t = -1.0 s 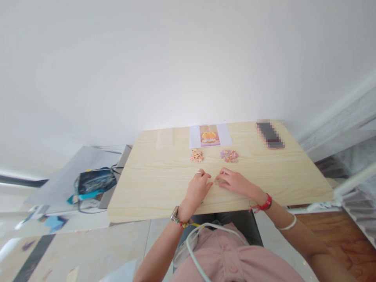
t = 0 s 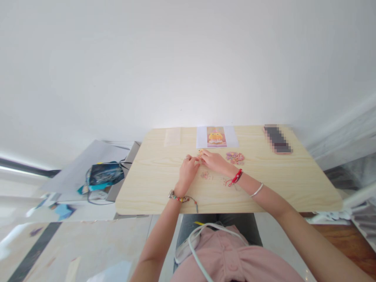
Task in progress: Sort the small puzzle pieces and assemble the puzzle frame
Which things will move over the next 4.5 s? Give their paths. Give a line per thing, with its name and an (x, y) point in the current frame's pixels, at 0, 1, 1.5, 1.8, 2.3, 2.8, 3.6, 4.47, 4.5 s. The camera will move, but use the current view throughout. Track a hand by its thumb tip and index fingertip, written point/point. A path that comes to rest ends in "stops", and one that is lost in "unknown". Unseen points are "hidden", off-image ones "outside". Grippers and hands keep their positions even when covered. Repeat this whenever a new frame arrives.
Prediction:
small orange puzzle piece: hidden hidden (223, 177) (223, 176) (227, 172) (214, 161) hidden hidden hidden
left hand: (198, 165)/(199, 161) (220, 184)/(220, 180) (221, 177)/(221, 180) (221, 175)/(220, 180) (225, 175)/(226, 172) (212, 164)/(213, 161) (193, 167)/(194, 163) (205, 174)/(204, 172) (205, 173)/(205, 171)
right hand: (202, 162)/(202, 161) (226, 183)/(225, 182) (229, 177)/(225, 176) (227, 179)/(225, 176) (231, 175)/(229, 173) (218, 163)/(217, 162) (205, 165)/(202, 165) (210, 170)/(210, 172) (211, 169)/(211, 171)

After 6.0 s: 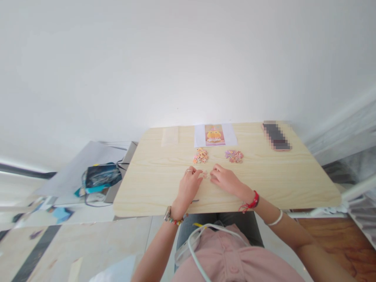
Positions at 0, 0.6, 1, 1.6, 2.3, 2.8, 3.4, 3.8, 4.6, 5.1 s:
left hand: (201, 178)/(203, 173) (208, 178)/(210, 177) (208, 176)/(209, 178) (197, 165)/(199, 166) (192, 158)/(193, 160) (226, 152)/(225, 152) (220, 155)/(220, 154) (193, 174)/(196, 173) (203, 176)/(205, 171) (204, 176)/(205, 178)
right hand: (212, 179)/(212, 178) (217, 175)/(217, 177) (217, 179)/(216, 178) (205, 165)/(205, 162) (199, 160)/(200, 159) (234, 155)/(233, 155) (237, 157)/(234, 158) (209, 180)/(210, 176) (213, 174)/(213, 174) (213, 174)/(213, 175)

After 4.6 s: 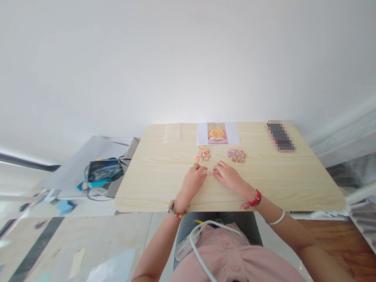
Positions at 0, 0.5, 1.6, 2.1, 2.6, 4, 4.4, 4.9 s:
pile of pink and purple puzzle pieces: (237, 156) (237, 156) (237, 156) (237, 156) (237, 156) (229, 159) (225, 163) (224, 159)
left hand: (205, 175)/(207, 170) (205, 174)/(206, 176) (201, 170)/(202, 166) (212, 168)/(212, 163) (231, 160)/(232, 156) (224, 162)/(229, 157) (217, 165)/(223, 158) (222, 165)/(225, 158)
right hand: (215, 173)/(214, 173) (215, 173)/(215, 174) (206, 168)/(206, 171) (215, 166)/(214, 160) (237, 159)/(234, 158) (227, 163)/(225, 159) (228, 166)/(222, 159) (228, 166)/(223, 159)

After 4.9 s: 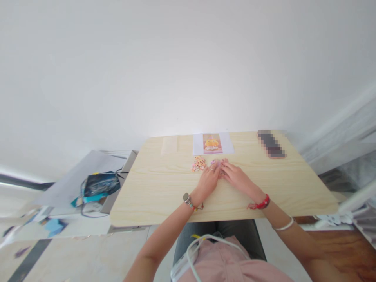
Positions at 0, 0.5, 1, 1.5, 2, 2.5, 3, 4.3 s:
left hand: (218, 174)/(221, 167) (219, 174)/(221, 166) (219, 173)/(224, 164) (218, 174)/(223, 165) (217, 172)/(224, 164) (218, 172)/(224, 164) (215, 170)/(219, 165) (221, 184)/(225, 178)
right hand: (224, 175)/(219, 168) (223, 175)/(220, 165) (225, 171)/(221, 166) (228, 172)/(222, 168) (229, 171)/(221, 166) (231, 168)/(223, 165) (233, 168)/(225, 163) (229, 177)/(224, 172)

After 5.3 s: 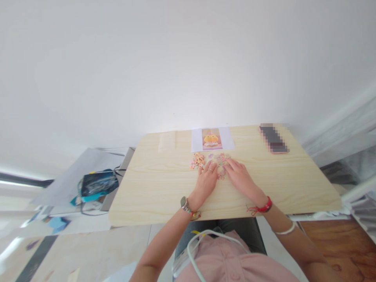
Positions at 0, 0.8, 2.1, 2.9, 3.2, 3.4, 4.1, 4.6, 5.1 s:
small pink puzzle piece: hidden hidden hidden (227, 166) (219, 184) (219, 184) (217, 184) (214, 183) (214, 183)
left hand: (215, 174)/(219, 167) (213, 174)/(217, 169) (217, 187)/(220, 179) (213, 189)/(214, 181) (217, 189)/(216, 183) (218, 188)/(217, 186) (215, 187)/(216, 184) (213, 184)/(214, 183) (203, 180)/(204, 175)
right hand: (228, 171)/(222, 166) (225, 168)/(218, 164) (230, 178)/(223, 173) (225, 168)/(225, 169) (221, 184)/(221, 186) (221, 184)/(221, 188) (234, 184)/(232, 185) (237, 166)/(234, 166) (230, 161)/(230, 160)

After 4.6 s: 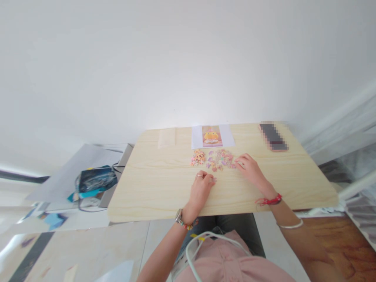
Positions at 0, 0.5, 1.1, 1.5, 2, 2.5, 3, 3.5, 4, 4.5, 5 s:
left hand: (213, 181)/(213, 180) (203, 177)/(204, 172) (206, 178)/(207, 174) (206, 176)/(208, 172) (206, 176)/(208, 173) (207, 177)/(209, 173) (207, 180)/(209, 176) (207, 182)/(209, 178) (212, 179)/(216, 170) (213, 180)/(214, 173) (213, 181)/(214, 182)
right hand: (237, 164)/(234, 164) (230, 158)/(230, 157) (230, 159)/(230, 160) (236, 159)/(234, 160) (222, 156)/(220, 156) (225, 153)/(222, 153) (224, 152)/(222, 153) (231, 166)/(230, 164) (232, 167)/(229, 167) (232, 169)/(230, 170) (231, 169)/(231, 169)

